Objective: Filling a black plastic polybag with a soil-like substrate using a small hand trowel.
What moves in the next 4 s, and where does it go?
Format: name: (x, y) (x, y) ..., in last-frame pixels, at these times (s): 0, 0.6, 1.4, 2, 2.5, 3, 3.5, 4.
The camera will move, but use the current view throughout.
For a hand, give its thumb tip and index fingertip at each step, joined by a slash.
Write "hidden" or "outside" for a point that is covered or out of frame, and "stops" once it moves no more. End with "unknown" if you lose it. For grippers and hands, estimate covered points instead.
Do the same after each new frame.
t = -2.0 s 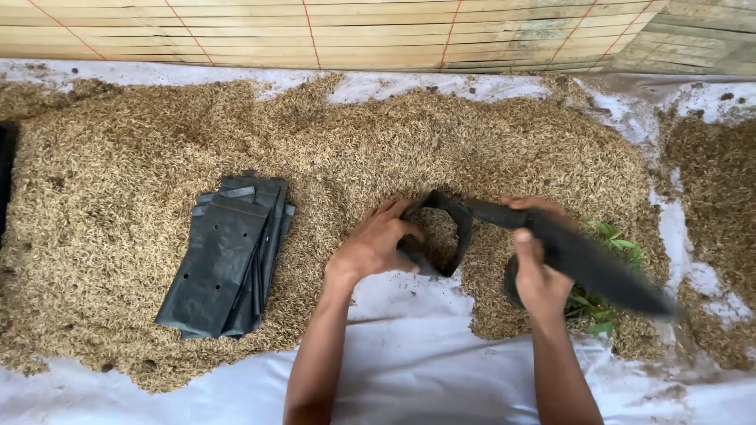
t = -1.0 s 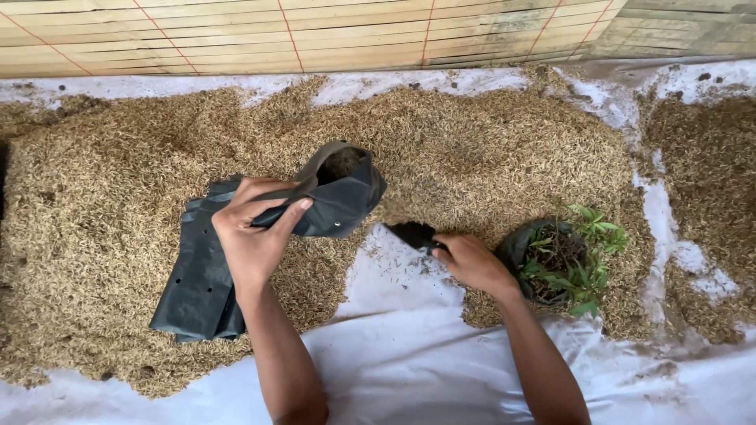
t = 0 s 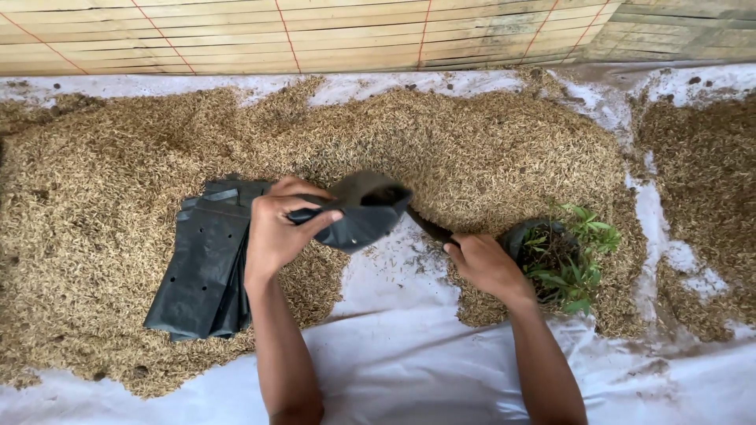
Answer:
open black plastic polybag: (360, 210) (423, 235) (420, 225) (422, 218) (420, 220) stops
small black hand trowel: (446, 236) (470, 212) (484, 175) (486, 184) (496, 182) (498, 190) (513, 180) (491, 182)
left hand: (340, 216)/(331, 210) (407, 239)/(407, 228) (399, 254)/(407, 233) (392, 245)/(397, 240) (392, 252)/(397, 249) (395, 251)/(399, 243) (395, 232)/(396, 228) (383, 225)/(390, 217)
right hand: (453, 254)/(451, 245) (465, 226)/(480, 218) (507, 170)/(531, 164) (503, 173)/(538, 170) (540, 174)/(569, 176) (548, 180)/(587, 185) (538, 178)/(575, 180) (508, 180)/(548, 181)

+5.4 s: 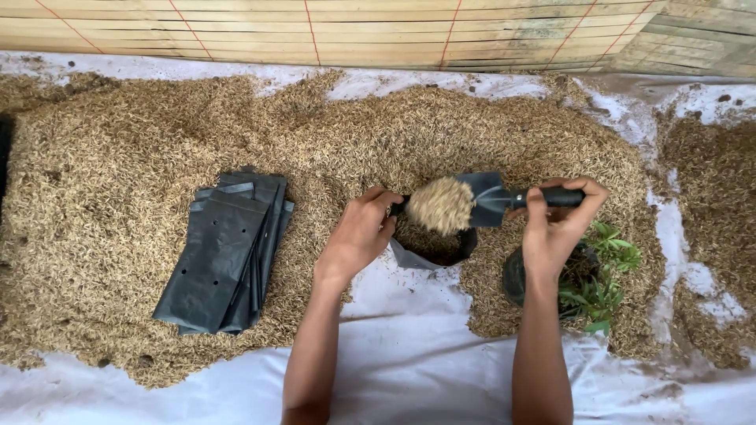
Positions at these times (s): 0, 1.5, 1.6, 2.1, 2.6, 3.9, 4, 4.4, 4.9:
small black hand trowel: (503, 199) (497, 185) (487, 186) (513, 188) (496, 218) (460, 209) (462, 213) (464, 210) (449, 229)
right hand: (541, 184)/(572, 186) (523, 186)/(546, 178) (513, 189)/(531, 181) (534, 185)/(579, 181) (513, 207)/(581, 198) (473, 221)/(498, 218) (475, 225)/(500, 224) (483, 228)/(511, 227) (464, 237)/(489, 227)

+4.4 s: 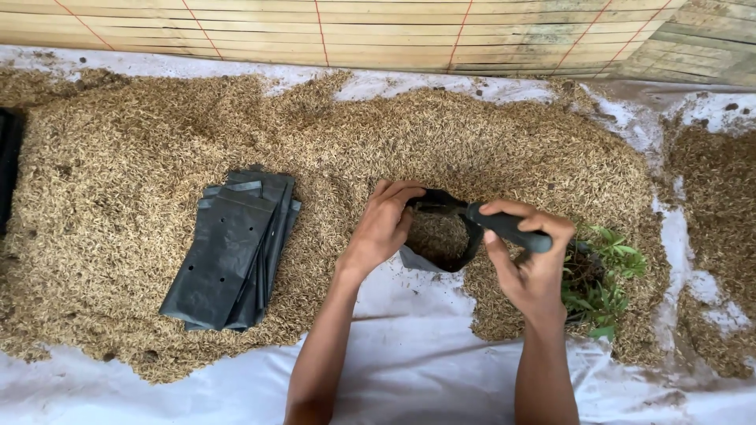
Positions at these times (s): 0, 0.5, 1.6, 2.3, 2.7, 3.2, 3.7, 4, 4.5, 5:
small black hand trowel: (472, 213) (458, 230) (499, 242) (473, 223) (475, 223) (577, 194) (526, 171) (515, 179) (495, 184) (504, 184)
left hand: (405, 212)/(423, 196) (405, 217)/(419, 194) (402, 267)/(412, 259) (409, 222)/(414, 209) (403, 218)/(407, 201) (400, 217)/(406, 205) (409, 220)/(408, 212) (409, 220)/(408, 211) (410, 220)/(410, 211) (401, 217)/(407, 207)
right hand: (492, 230)/(520, 230) (473, 239)/(498, 230) (514, 230)/(547, 230) (482, 224)/(505, 217) (489, 221)/(523, 208) (618, 203)/(652, 217) (539, 184)/(556, 189) (536, 184)/(562, 188) (523, 188)/(541, 190) (549, 188)/(563, 188)

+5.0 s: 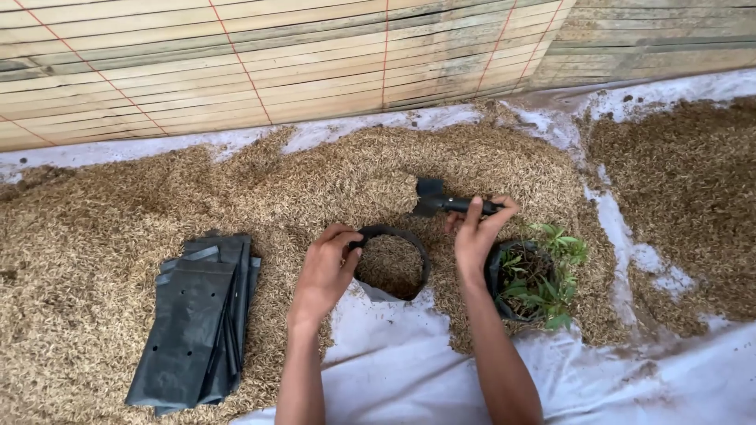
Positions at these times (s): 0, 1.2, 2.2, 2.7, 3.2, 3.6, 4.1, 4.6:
small black hand trowel: (444, 203) (430, 247) (429, 240) (428, 241) (420, 258) (428, 243) (407, 231) (402, 239)
left hand: (356, 252)/(361, 241) (351, 259)/(361, 237) (362, 247)/(373, 228) (371, 248)/(383, 228) (370, 247)/(379, 229) (372, 247)/(381, 227) (364, 246)/(378, 228) (358, 242)/(363, 212)
right hand: (483, 200)/(495, 197) (442, 236)/(478, 219) (446, 236)/(483, 225) (438, 238)/(460, 228) (424, 252)/(448, 235) (437, 239)/(461, 228) (421, 238)/(438, 225) (421, 246)/(437, 229)

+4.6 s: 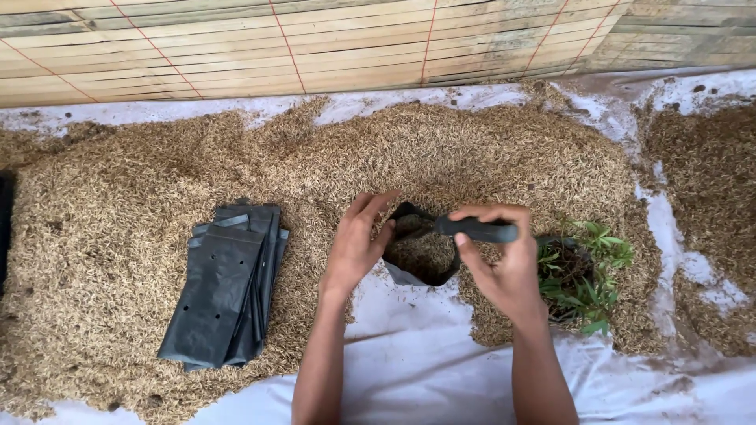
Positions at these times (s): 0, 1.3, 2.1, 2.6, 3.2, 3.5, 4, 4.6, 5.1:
small black hand trowel: (441, 226) (438, 220) (464, 232) (454, 238) (509, 187) (493, 180) (483, 184) (480, 192) (493, 192)
left hand: (391, 223)/(400, 193) (386, 220)/(383, 216) (388, 219)/(385, 218) (388, 219)/(385, 217) (398, 242)/(389, 207) (398, 260)/(393, 232) (392, 256)/(389, 230) (383, 250)/(386, 231) (386, 255)/(392, 248)
right hand: (460, 235)/(480, 219) (451, 229)/(473, 219) (472, 226)/(497, 218) (457, 236)/(472, 223) (515, 191)/(535, 187) (494, 188)/(505, 181) (491, 188)/(496, 185) (503, 188)/(504, 191) (528, 189)/(565, 188)

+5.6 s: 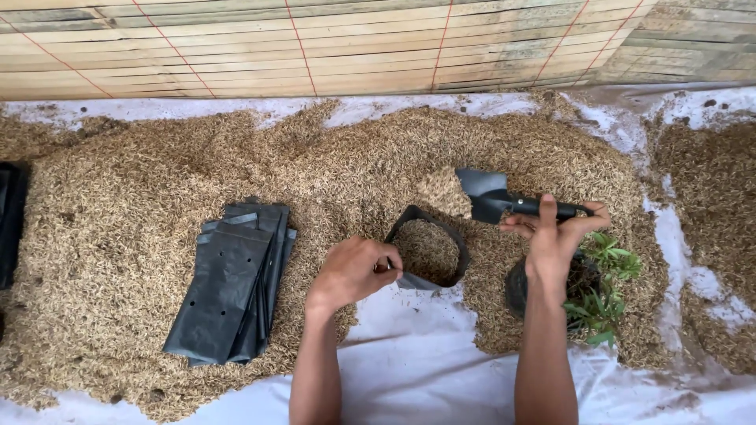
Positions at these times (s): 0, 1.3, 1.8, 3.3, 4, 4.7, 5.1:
small black hand trowel: (510, 203) (493, 194) (489, 196) (478, 234) (463, 225) (467, 236) (479, 247)
left hand: (395, 278)/(402, 272) (397, 276)/(403, 275) (395, 283)/(405, 280) (400, 286)/(401, 224) (409, 280)/(400, 222) (407, 289)/(402, 222) (401, 283)/(409, 272)
right hand: (552, 194)/(590, 196) (517, 197)/(540, 197) (506, 190)/(537, 193) (489, 228)/(537, 216) (475, 234)/(509, 231) (480, 241)/(524, 230) (488, 240)/(519, 228)

